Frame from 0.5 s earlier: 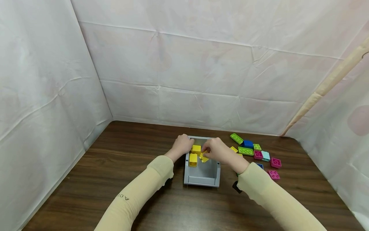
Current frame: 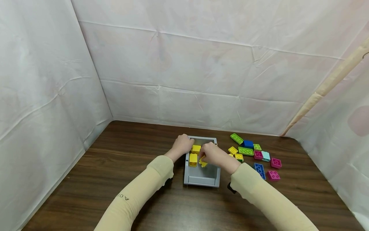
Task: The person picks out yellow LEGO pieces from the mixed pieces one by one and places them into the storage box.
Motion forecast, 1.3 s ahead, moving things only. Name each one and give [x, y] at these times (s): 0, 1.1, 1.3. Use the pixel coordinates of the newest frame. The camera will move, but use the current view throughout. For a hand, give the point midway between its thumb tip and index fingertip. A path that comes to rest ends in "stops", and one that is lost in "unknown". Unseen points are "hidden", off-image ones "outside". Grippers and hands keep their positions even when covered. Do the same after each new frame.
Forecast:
right hand: [200, 161] [200, 157] [202, 154]

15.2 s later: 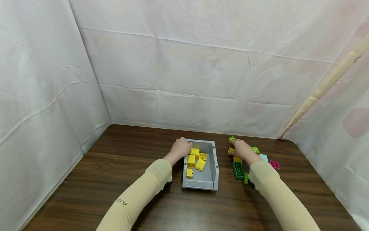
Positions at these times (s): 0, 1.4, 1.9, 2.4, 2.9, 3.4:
yellow LEGO brick: [231, 151] [230, 150] [230, 148] [230, 147] [228, 146] [225, 145]
right hand: [229, 149] [229, 150] [229, 149] [228, 147] [225, 147] [222, 146]

